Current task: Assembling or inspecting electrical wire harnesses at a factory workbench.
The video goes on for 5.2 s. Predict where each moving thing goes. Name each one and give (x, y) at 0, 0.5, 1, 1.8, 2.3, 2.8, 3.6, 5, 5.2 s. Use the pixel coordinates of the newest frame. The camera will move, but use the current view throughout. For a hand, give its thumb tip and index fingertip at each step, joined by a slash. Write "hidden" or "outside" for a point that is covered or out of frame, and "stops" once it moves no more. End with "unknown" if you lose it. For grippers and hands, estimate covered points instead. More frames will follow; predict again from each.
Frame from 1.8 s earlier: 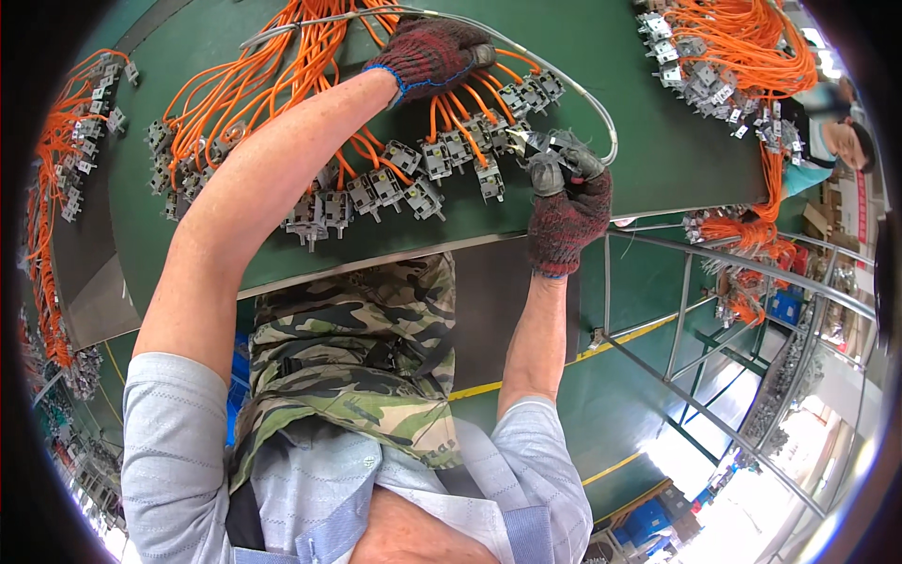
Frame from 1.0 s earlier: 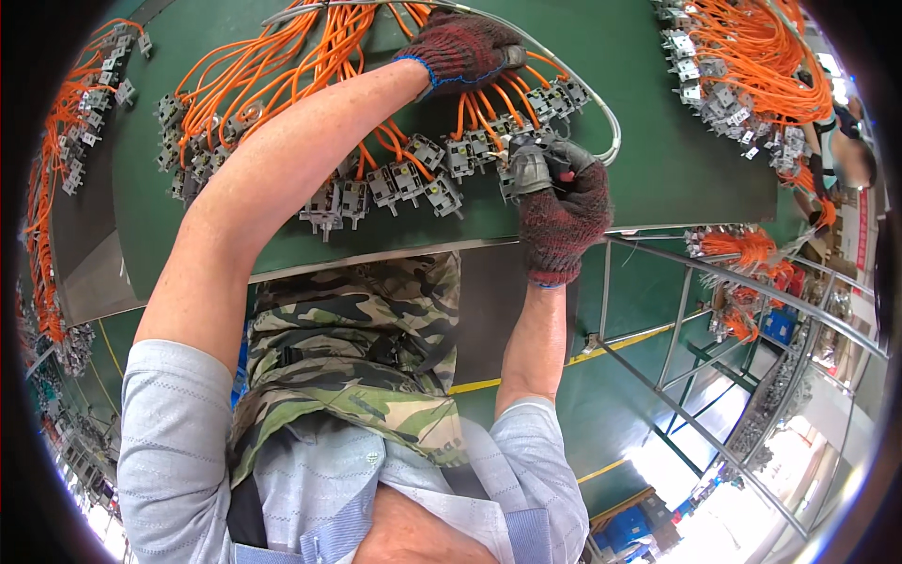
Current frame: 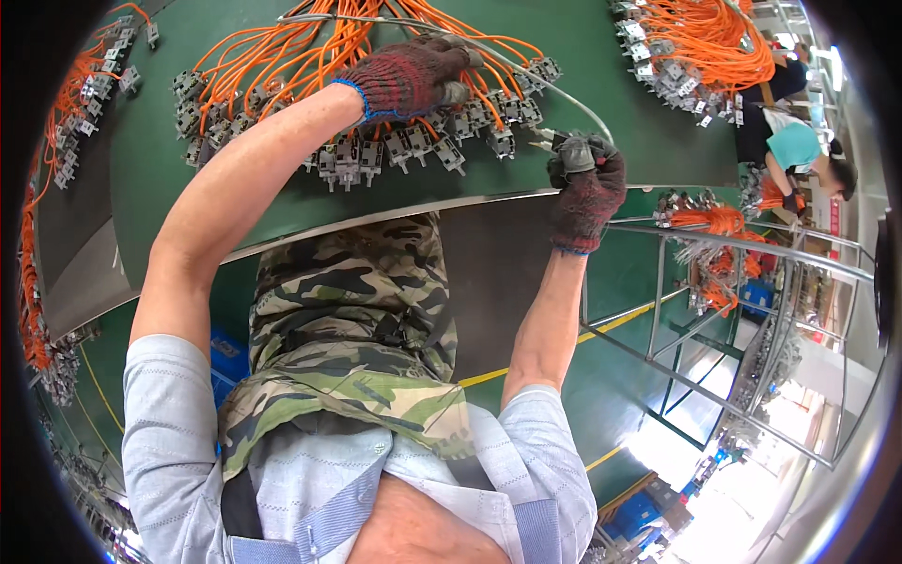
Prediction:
test probe clip with grey cable: (564, 144) (542, 151) (539, 147) (511, 125) (490, 88) (487, 89) (487, 133) (455, 136) (445, 156)
bundle of orange wires with metal connectors: (345, 49) (350, 45) (348, 44) (342, 58) (342, 67) (341, 71) stops
left hand: (463, 91)/(474, 58) (459, 90)/(469, 54) (459, 89)/(468, 55) (465, 87)/(475, 59) (368, 179)/(358, 112) (373, 187)/(362, 127) stops
right hand: (569, 141)/(583, 139) (552, 159)/(563, 154) (546, 158)/(559, 154) (504, 126)/(522, 123) (474, 92)/(485, 83) (469, 94)/(479, 86) (471, 126)/(487, 119) (432, 129)/(451, 122) (421, 150)/(448, 140)

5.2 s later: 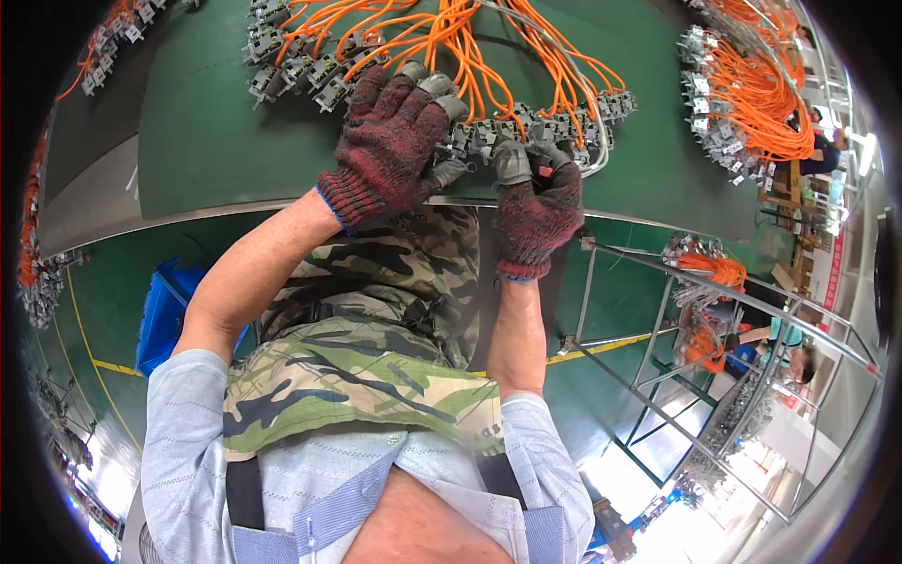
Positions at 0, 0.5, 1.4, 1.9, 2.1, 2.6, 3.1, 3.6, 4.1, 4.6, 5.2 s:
test probe clip with grey cable: (530, 158) (515, 161) (523, 146) (522, 146) (520, 145) (603, 160) (493, 134) (497, 133) (479, 126) (527, 132) (604, 165)
bundle of orange wires with metal connectors: (451, 49) (451, 49) (452, 48) (449, 46) (450, 45) (452, 30) (457, 36) (453, 38) (446, 48) (455, 51) (511, 75)
right hand: (511, 145)/(534, 143) (497, 149)/(524, 151) (504, 132)/(529, 135) (508, 130)/(525, 140) (505, 135)/(522, 142) (635, 174)/(637, 164) (494, 143)/(518, 133) (484, 141)/(509, 127) (467, 129)/(486, 117) (512, 128)/(532, 122) (601, 159)/(610, 155)

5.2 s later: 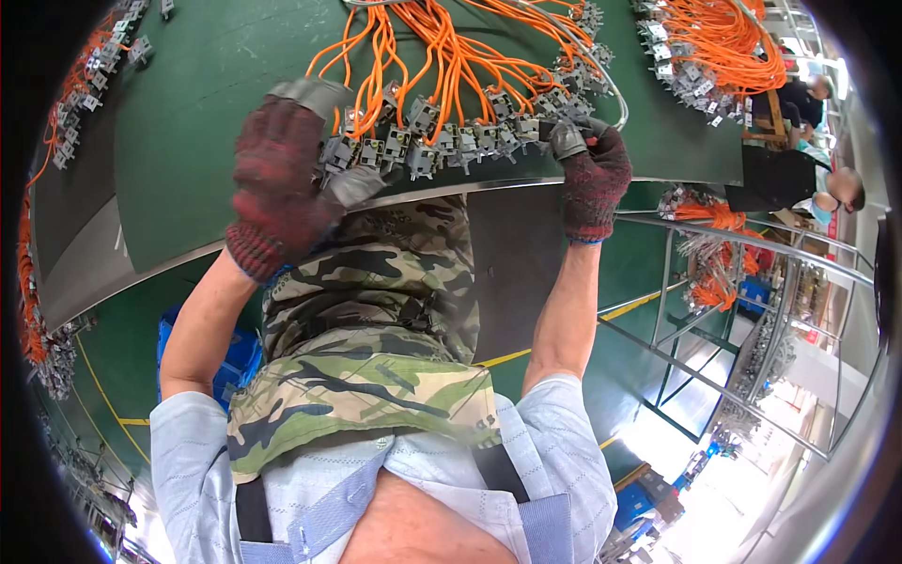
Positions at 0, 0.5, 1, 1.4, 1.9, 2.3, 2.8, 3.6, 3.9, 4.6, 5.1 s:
test probe clip with grey cable: (569, 131) (562, 126) (556, 149) (543, 157) (531, 141) (518, 137) (520, 145) (501, 169) (484, 181) (474, 182) (499, 181)
left hand: (363, 158)/(343, 90) (263, 117)/(270, 77) (304, 167)/(282, 92) (328, 204)/(278, 95) (336, 206)/(288, 119) (337, 203)/(299, 141) (344, 203)/(288, 126) (339, 209)/(279, 110) (338, 207)/(282, 110) (338, 207)/(278, 105) (387, 203)/(338, 115)
right hand: (565, 126)/(574, 121) (549, 122)/(554, 116) (544, 144)/(560, 138) (539, 154)/(551, 147) (514, 136)/(537, 127) (499, 136)/(519, 123) (510, 141)/(528, 132) (493, 164)/(517, 142) (477, 187)/(502, 168) (457, 194)/(490, 175) (484, 189)/(513, 171)

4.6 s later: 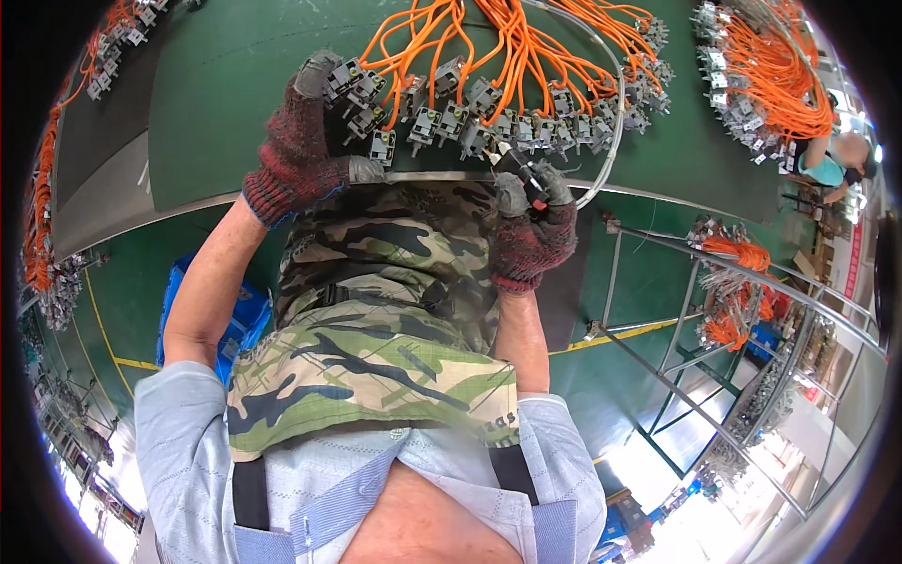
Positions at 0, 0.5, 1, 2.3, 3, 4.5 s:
test probe clip with grey cable: (521, 172) (547, 176) (583, 169) (567, 166) (540, 166) (545, 161)
bundle of orange wires with metal connectors: (507, 61) (529, 60) (566, 75) (561, 69) stops
left hand: (377, 173)/(333, 60) (429, 178)/(395, 79) (479, 182)/(461, 97) (471, 169)/(461, 98) (471, 170)/(458, 98) (470, 160)/(463, 94)
right hand: (502, 180)/(539, 168) (530, 181)/(562, 169) (580, 173)/(601, 164) (556, 167)/(577, 150) (521, 179)/(550, 157) (526, 174)/(544, 157)

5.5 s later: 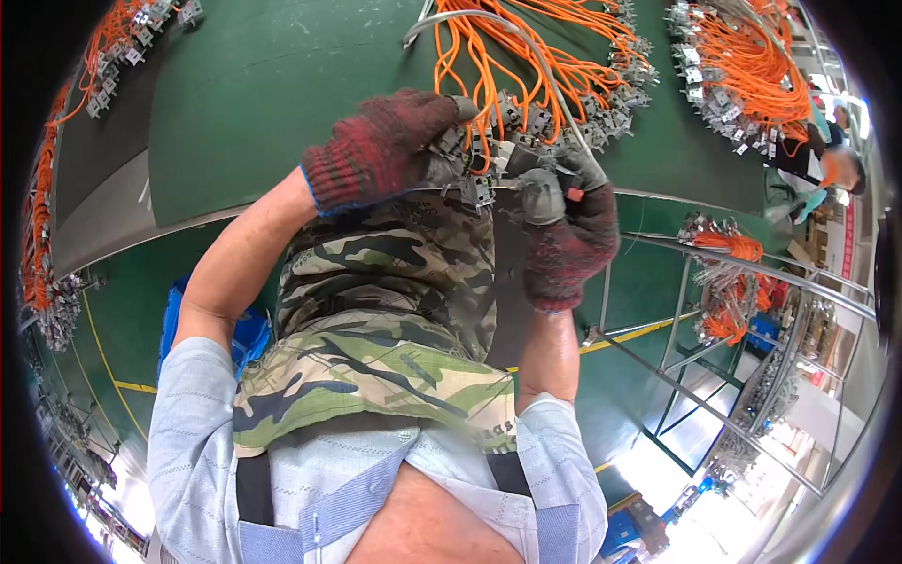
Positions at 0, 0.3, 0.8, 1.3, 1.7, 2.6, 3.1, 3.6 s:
test probe clip with grey cable: (533, 165) (515, 161) (564, 160) (576, 203) (530, 204) (571, 176) (568, 173) (565, 155)
bundle of orange wires with metal connectors: (538, 68) (533, 69) (540, 74) (537, 88) (534, 93) (566, 79) (566, 80) (566, 72)
left hand: (438, 161)/(470, 106) (449, 161)/(467, 117) (487, 157)/(489, 103) (474, 214)/(497, 143) (454, 197)/(446, 114) (519, 166)/(517, 113) (518, 173)/(515, 117) (512, 175)/(509, 120)
right hand: (534, 182)/(563, 151) (516, 175)/(544, 156) (570, 175)/(597, 160) (587, 221)/(614, 201) (540, 213)/(550, 196) (572, 182)/(590, 170) (557, 174)/(574, 162) (558, 152)/(576, 138)

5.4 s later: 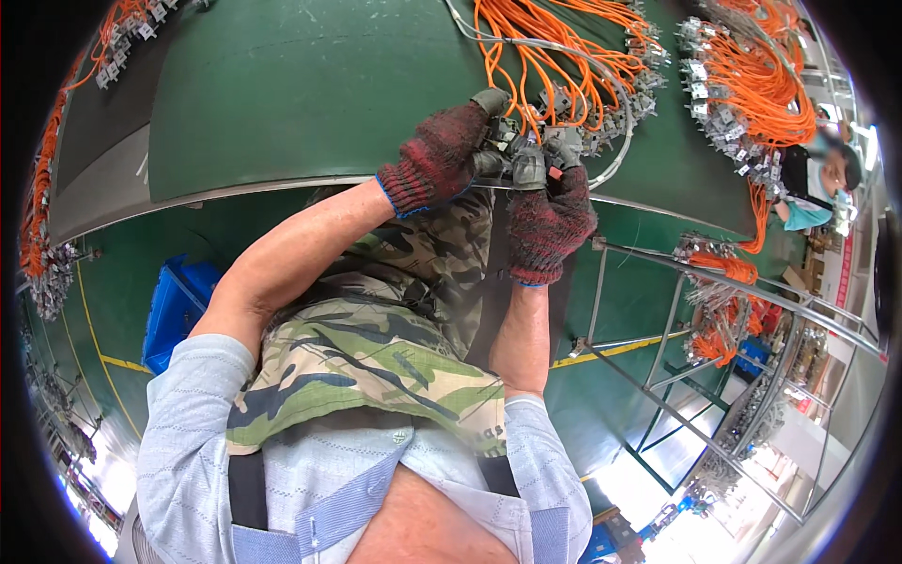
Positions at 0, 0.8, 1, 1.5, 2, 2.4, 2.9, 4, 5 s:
test probe clip with grey cable: (538, 157) (528, 147) (570, 177) (707, 140) (353, 63) stops
bundle of orange wires with metal connectors: (557, 65) (549, 48) (554, 50) (551, 40) (560, 36) (570, 27) (737, 95) (761, 151) (757, 80)
left hand: (493, 155)/(501, 99) (487, 146)/(495, 103) (499, 154)/(507, 111) (497, 156)/(503, 114) (474, 168)/(485, 133) (467, 189)/(494, 143) (615, 261)/(660, 266) (704, 160)/(722, 146) (707, 76)/(716, 65)
right hand: (525, 152)/(546, 141) (527, 149)/(540, 138) (578, 183)/(588, 169) (696, 125)/(713, 116) (440, 22)/(454, 2) outside (796, 97)/(783, 80) (788, 213)/(787, 218) (700, 136)/(698, 129)

